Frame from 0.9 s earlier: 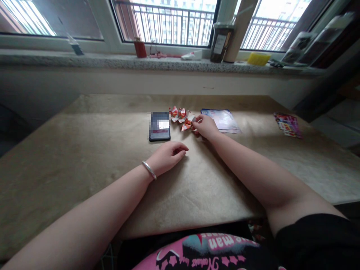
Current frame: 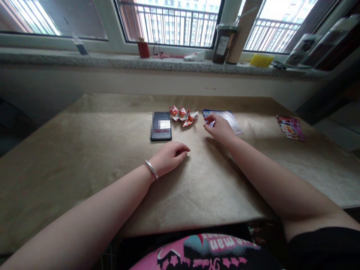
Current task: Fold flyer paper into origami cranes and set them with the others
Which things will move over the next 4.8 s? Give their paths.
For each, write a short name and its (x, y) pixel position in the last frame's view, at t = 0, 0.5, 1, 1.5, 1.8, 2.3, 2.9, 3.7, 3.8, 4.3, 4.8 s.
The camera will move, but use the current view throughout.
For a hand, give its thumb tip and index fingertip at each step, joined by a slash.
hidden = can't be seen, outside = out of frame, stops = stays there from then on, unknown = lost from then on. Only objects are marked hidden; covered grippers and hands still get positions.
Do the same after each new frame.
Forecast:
blue and red flyer sheet: (225, 119) (225, 119) (223, 122) (212, 132) (199, 139) (197, 149) (195, 156) (195, 159) (194, 159) (192, 159) (195, 162)
left hand: (186, 154)/(189, 154) (187, 153)/(189, 154) (187, 154)/(190, 154) (186, 154)/(189, 154) (185, 154)/(191, 153) (188, 159)/(192, 149) (193, 164)/(193, 163) (192, 166)/(197, 159) (191, 166)/(197, 159) (183, 159)/(185, 157) (186, 172)/(190, 162)
right hand: (205, 126)/(204, 121) (212, 134)/(214, 125) (211, 134)/(212, 135) (211, 144)/(210, 146) (208, 155)/(205, 158) (210, 162)/(205, 166) (205, 152)/(204, 154) (200, 152)/(198, 153) (203, 155)/(199, 155) stops

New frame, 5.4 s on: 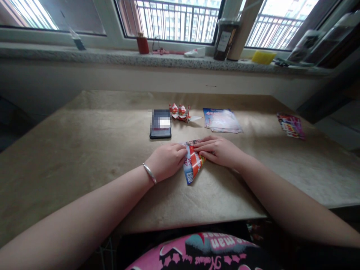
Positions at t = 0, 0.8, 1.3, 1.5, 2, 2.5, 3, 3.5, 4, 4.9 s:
right hand: (200, 153)/(192, 153) (204, 154)/(196, 151) (199, 159)/(192, 150) (198, 156)/(190, 149) (197, 154)/(190, 148) (197, 153)/(189, 148) (197, 153)/(188, 148) (197, 154)/(192, 153) (197, 155)/(191, 153) (198, 156)/(196, 159)

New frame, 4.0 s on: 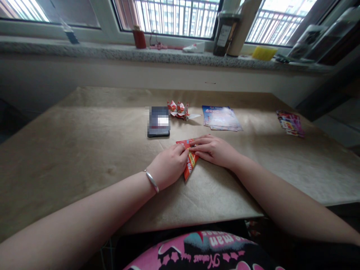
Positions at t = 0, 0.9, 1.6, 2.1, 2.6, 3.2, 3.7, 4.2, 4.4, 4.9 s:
left hand: (187, 160)/(189, 154) (190, 160)/(191, 154) (191, 162)/(192, 156) (192, 162)/(194, 157) (192, 162)/(199, 160) (192, 163)/(197, 162) stops
right hand: (196, 153)/(189, 152) (197, 155)/(195, 157) (201, 157)/(198, 159) (203, 158)/(200, 161) (204, 159)/(201, 163) (203, 159)/(202, 162) (206, 152)/(204, 156) (209, 148)/(208, 152) (210, 145)/(209, 149) (212, 143)/(210, 144)

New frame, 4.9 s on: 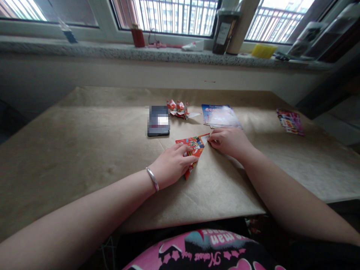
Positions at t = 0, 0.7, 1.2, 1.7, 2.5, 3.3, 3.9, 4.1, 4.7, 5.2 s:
blue and red flyer sheet: (194, 149) (194, 149) (194, 149) (195, 149) (194, 149) (193, 141) stops
left hand: (191, 162)/(197, 161) (191, 162)/(197, 161) (192, 162)/(197, 161) (191, 161)/(197, 161) (193, 176)/(200, 159) (183, 152)/(190, 151) (188, 157)/(195, 151) (188, 156)/(194, 151) (184, 154)/(183, 153) (178, 153)/(177, 155)
right hand: (212, 141)/(210, 142) (212, 138)/(210, 140) (213, 135)/(212, 136) (210, 136)/(206, 135) (203, 151)/(198, 148) (205, 149)/(200, 152) (201, 150)/(195, 152) (201, 150)/(196, 153) (202, 150)/(198, 153) (204, 150)/(199, 154)

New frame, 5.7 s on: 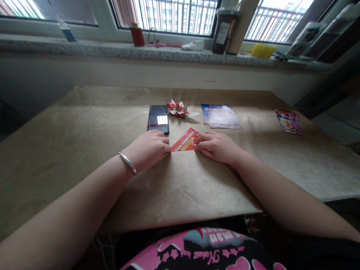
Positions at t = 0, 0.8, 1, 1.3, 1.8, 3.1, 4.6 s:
left hand: (169, 150)/(167, 155) (164, 150)/(163, 155) (171, 151)/(176, 149) (177, 156)/(185, 150) (176, 156)/(184, 150) (176, 153)/(183, 148) (178, 152)/(179, 155)
right hand: (201, 149)/(197, 152) (201, 149)/(197, 152) (198, 148)/(192, 150) (195, 149)/(189, 150) (202, 148)/(197, 152) (211, 145)/(205, 149) (207, 141)/(200, 143)

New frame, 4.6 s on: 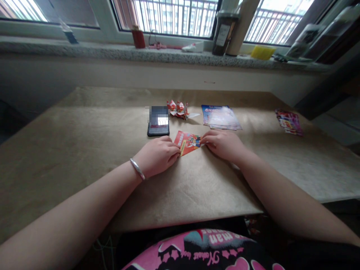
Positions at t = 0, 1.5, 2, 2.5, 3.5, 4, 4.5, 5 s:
blue and red flyer sheet: (187, 143) (193, 154) (194, 158) (194, 158) (192, 152) (193, 148) (196, 148) (197, 148)
left hand: (180, 153)/(180, 156) (178, 158)/(186, 151) (181, 161)/(189, 151) (184, 165)/(190, 149) (185, 158)/(187, 145) (182, 158)/(181, 144) (184, 158)/(191, 147) (187, 167)/(191, 148)
right hand: (208, 142)/(201, 144) (198, 151)/(196, 142) (197, 154)/(190, 144) (196, 154)/(193, 150) (196, 163)/(190, 152) (202, 152)/(193, 140) (206, 144)/(196, 139) (205, 144)/(199, 142)

